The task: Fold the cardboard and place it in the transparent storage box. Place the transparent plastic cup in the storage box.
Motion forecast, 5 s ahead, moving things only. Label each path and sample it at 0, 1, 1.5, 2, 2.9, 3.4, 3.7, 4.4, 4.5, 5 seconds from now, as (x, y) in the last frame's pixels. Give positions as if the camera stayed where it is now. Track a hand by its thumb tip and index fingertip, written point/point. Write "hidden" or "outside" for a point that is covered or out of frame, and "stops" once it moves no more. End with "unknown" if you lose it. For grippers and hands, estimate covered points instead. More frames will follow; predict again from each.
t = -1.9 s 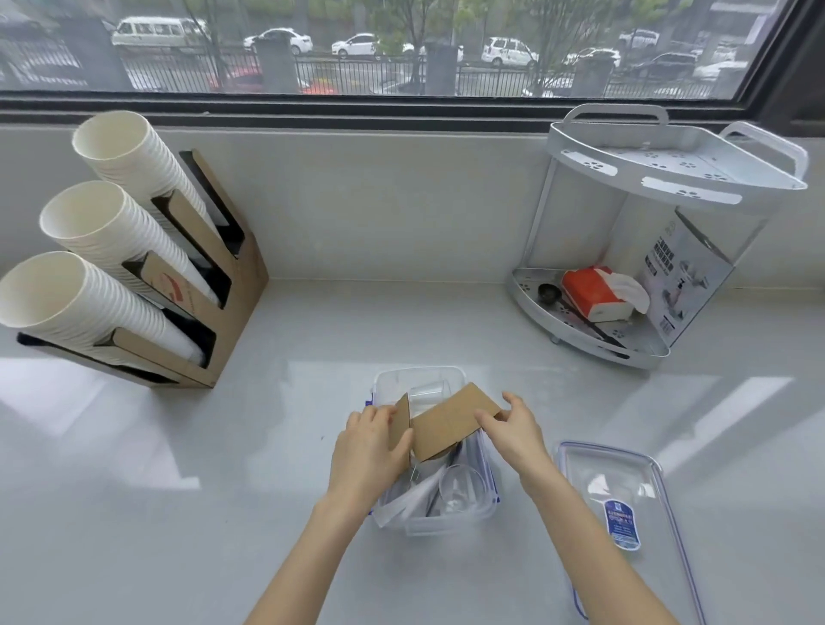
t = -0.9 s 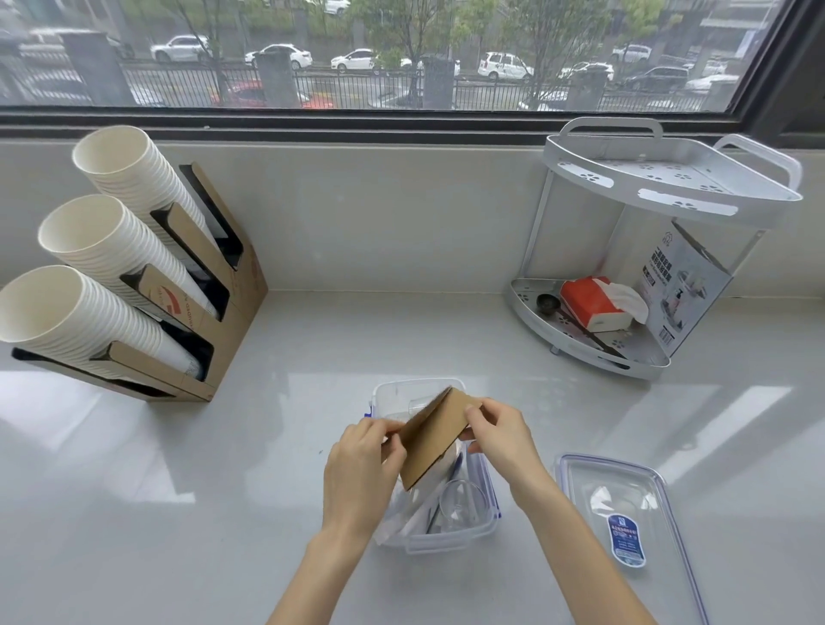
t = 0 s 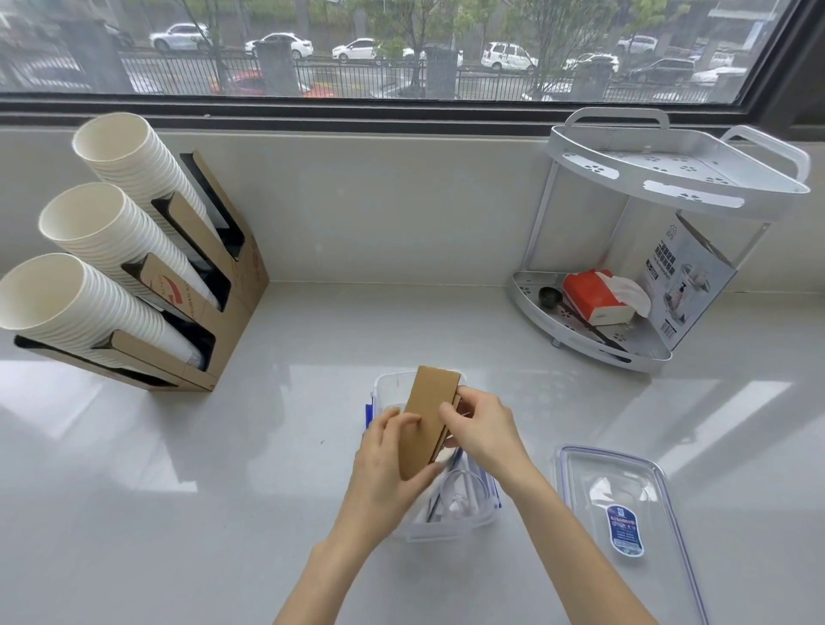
brown cardboard piece: (431, 415) (410, 429) (391, 460) (383, 456) stops
brown cardboard piece: (427, 417) (407, 429) (387, 460) (380, 456) stops
small clear plastic cup: hidden hidden hidden hidden (409, 490) (412, 459) (421, 446) (414, 430) (405, 422) (401, 417)
small clear plastic cup: (458, 497) (458, 497) hidden hidden (450, 490) (465, 438) (447, 405) (416, 424) (406, 416) (401, 409)
left hand: (441, 460)/(426, 415) (425, 439)/(411, 408) (392, 452)/(391, 438) (389, 460)/(383, 438) (410, 463)/(407, 460) (411, 466)/(415, 467) (424, 459)/(426, 446) (417, 442)/(402, 391) (410, 435)/(392, 387) (407, 430)/(394, 387)
right hand: (445, 404)/(439, 415) (413, 406)/(400, 408) (387, 436)/(387, 443) (392, 456)/(385, 445) (468, 470)/(443, 457) (480, 415)/(463, 411) (463, 385)/(454, 378) (454, 390)/(440, 385) (446, 393)/(442, 384) (441, 392)/(431, 387)

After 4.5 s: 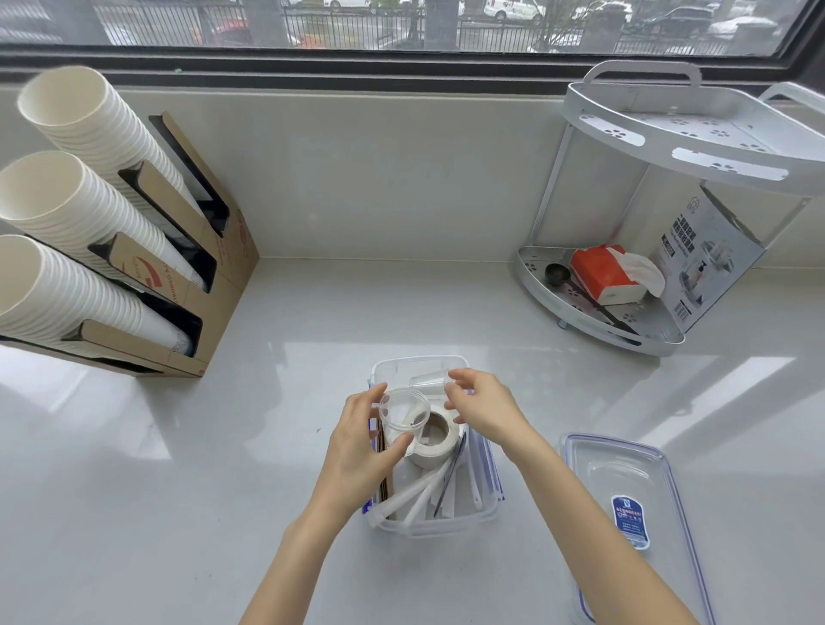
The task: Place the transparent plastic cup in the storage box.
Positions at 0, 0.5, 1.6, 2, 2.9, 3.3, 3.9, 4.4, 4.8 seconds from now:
small clear plastic cup: (404, 416) (400, 410) (399, 428) (370, 416) (347, 412) (351, 410) (397, 425) (406, 446) (409, 461)
small clear plastic cup: (405, 412) (401, 405) (399, 423) (370, 413) (346, 408) (350, 406) (397, 421) (406, 442) (409, 457)
small clear plastic cup: (432, 385) (427, 384) (400, 417) (370, 407) (347, 404) (351, 401) (397, 416) (406, 438) (409, 453)
white label roll: (433, 434) (433, 434) (433, 434) (424, 427) (399, 391) (401, 395) (406, 400) stops
bunch of paper-wrapped straws: (416, 494) (416, 494) (416, 494) (416, 494) (416, 494) (416, 494) (441, 496) stops
left hand: (409, 430)/(390, 378) (406, 424)/(393, 378) (408, 437)/(389, 396) (381, 428)/(356, 392) (360, 425)/(333, 392) (363, 419)/(338, 386) (409, 426)/(410, 405) (415, 440)/(400, 415) (409, 443)/(407, 419)
right hand: (447, 383)/(443, 372) (442, 381)/(431, 374) (429, 406)/(406, 401) (420, 444)/(416, 432) (403, 412)/(397, 403) (400, 408)/(393, 405) (425, 459)/(415, 460) (416, 441)/(413, 407) (416, 441)/(419, 434)

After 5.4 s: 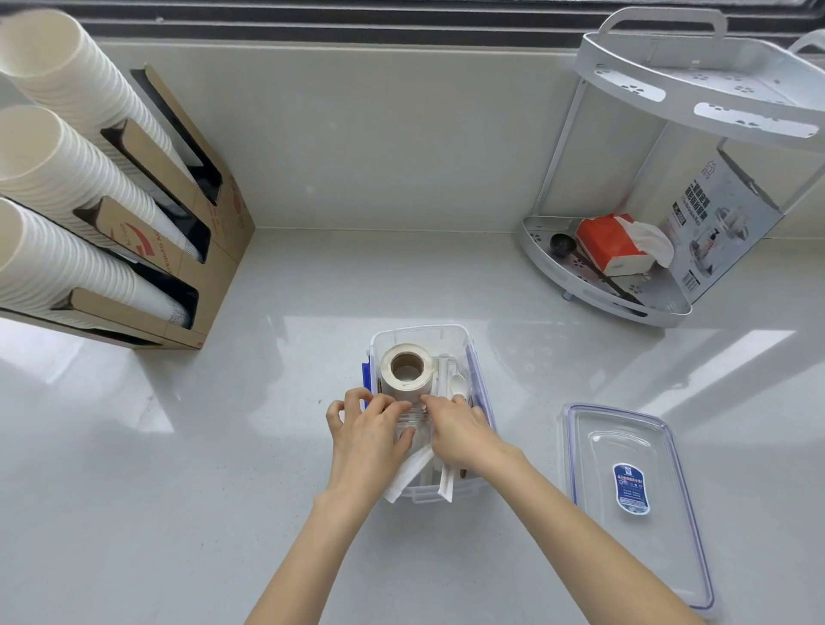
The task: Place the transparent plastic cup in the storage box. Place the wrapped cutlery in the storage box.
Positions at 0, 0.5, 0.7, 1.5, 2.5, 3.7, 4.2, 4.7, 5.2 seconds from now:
small clear plastic cup: (411, 432) (413, 435) (413, 443) (420, 457) (423, 470) stops
small clear plastic cup: (411, 428) (413, 431) (413, 439) (420, 452) (428, 464) hidden hidden hidden hidden
small clear plastic cup: (411, 424) (413, 427) (413, 435) (420, 448) (430, 460) hidden hidden hidden hidden
bunch of paper-wrapped straws: (437, 465) (437, 465) (437, 465) (453, 469) (456, 426) (461, 442) (465, 440) (470, 413) (437, 392)
wrapped plastic spoon and fork: (456, 397) (456, 397) (456, 397) (456, 397) (456, 397) hidden hidden (470, 421) (436, 397)
left hand: (413, 415)/(408, 392) (419, 434)/(403, 406) (415, 430)/(400, 413) (420, 440)/(422, 421) (428, 418)/(428, 421) (481, 414)/(456, 398) (481, 410)/(471, 405) (482, 404)/(495, 397) (448, 373)/(452, 362)
right hand: (442, 424)/(422, 389) (447, 422)/(435, 406) (442, 424)/(433, 413) (449, 458)/(421, 429) (477, 410)/(468, 382) (490, 402)/(484, 380) (490, 401)/(484, 379) (487, 400)/(485, 381) (464, 390)/(466, 373)

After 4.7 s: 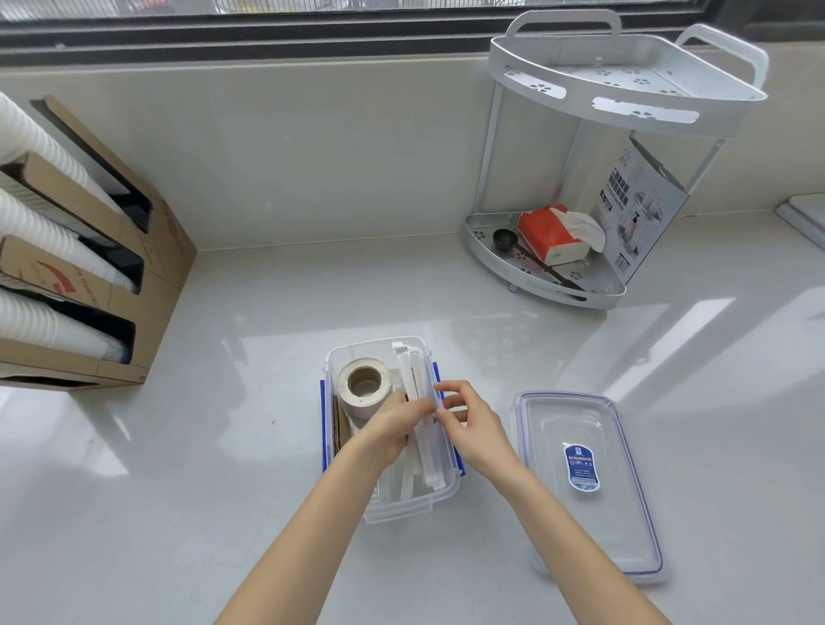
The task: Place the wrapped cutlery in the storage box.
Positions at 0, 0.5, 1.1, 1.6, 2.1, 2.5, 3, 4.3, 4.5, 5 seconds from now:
bunch of paper-wrapped straws: (420, 415) (380, 398) (375, 392) (371, 396) (369, 398) (380, 390) (382, 380) (411, 385) (419, 383) (412, 388)
wrapped plastic spoon and fork: (419, 423) (372, 408) (353, 405) (359, 405) (356, 416) (356, 416) (359, 430) (380, 440) stops
left hand: (433, 404)/(444, 396) (392, 378)/(394, 367) (377, 383)/(396, 368) (376, 389)/(391, 369) (376, 376)/(391, 375) (391, 387)/(394, 372) (373, 376)/(397, 370) (410, 381)/(433, 379) (409, 385)/(429, 405) (405, 384)/(391, 359)
right hand: (436, 400)/(433, 381) (407, 393)/(408, 377) (393, 409)/(397, 410) (393, 405)/(394, 410) (391, 407)/(390, 413) (391, 400)/(402, 427) (394, 406)/(390, 425) (391, 413)/(394, 439) (396, 402)/(386, 423) (397, 400)/(383, 404)

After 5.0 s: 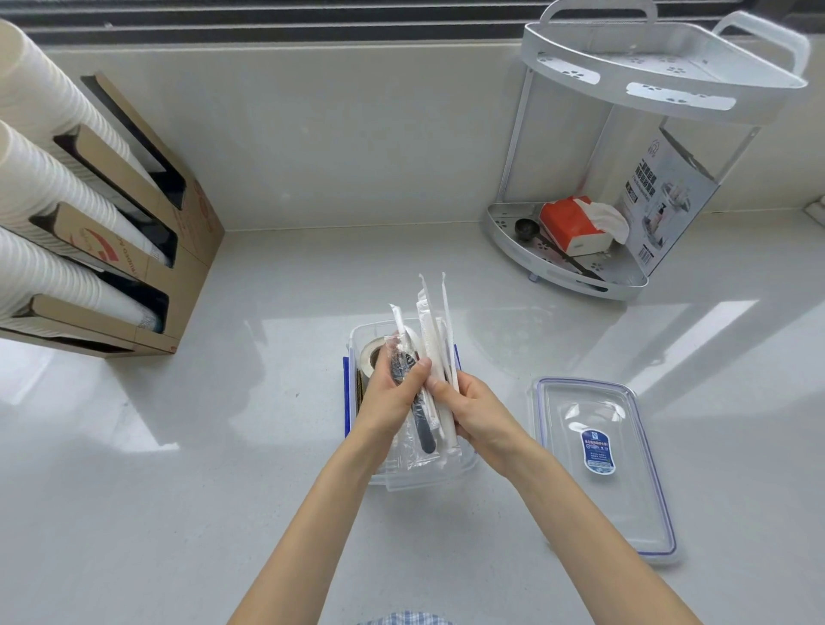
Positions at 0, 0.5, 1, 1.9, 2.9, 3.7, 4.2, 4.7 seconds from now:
bunch of paper-wrapped straws: (436, 363) (437, 362) (450, 364) (431, 353) (428, 377) (435, 385) (432, 396) (430, 397)
wrapped plastic spoon and fork: (415, 399) (413, 398) (415, 392) (393, 390) (387, 393) (374, 398) stops
left hand: (429, 360)/(415, 337) (421, 361)/(417, 337) (424, 354)/(445, 359) (428, 342)/(408, 372) (422, 361)/(421, 341) (405, 356)/(405, 338) (401, 361)/(398, 361) (397, 362)/(393, 368)
right hand: (422, 374)/(409, 376) (418, 372)/(405, 383) (429, 366)/(407, 374) (418, 378)/(413, 388) (406, 400)/(410, 371) (414, 371)/(419, 361) (412, 380)/(423, 389) (425, 380)/(436, 359)

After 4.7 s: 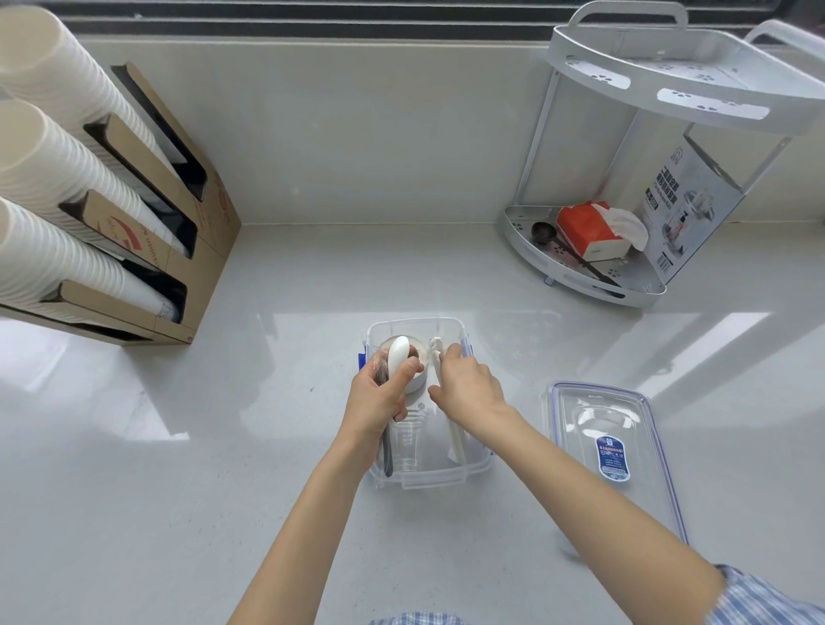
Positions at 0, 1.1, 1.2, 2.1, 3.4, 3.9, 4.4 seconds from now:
wrapped plastic spoon and fork: (392, 398) (386, 398) (388, 398) (407, 399) (444, 389) (437, 409) (440, 412)
left hand: (417, 360)/(413, 366) (409, 357)/(410, 365) (409, 359)/(409, 367) (402, 332)/(419, 340) (440, 401)/(447, 412) (436, 392)/(450, 388) (484, 389)/(502, 382)
right hand: (442, 379)/(452, 359) (448, 402)/(432, 389) (446, 406)/(434, 401) (403, 407)/(398, 411) (452, 410)/(455, 408) (453, 414)/(450, 405) (539, 391)/(523, 380)

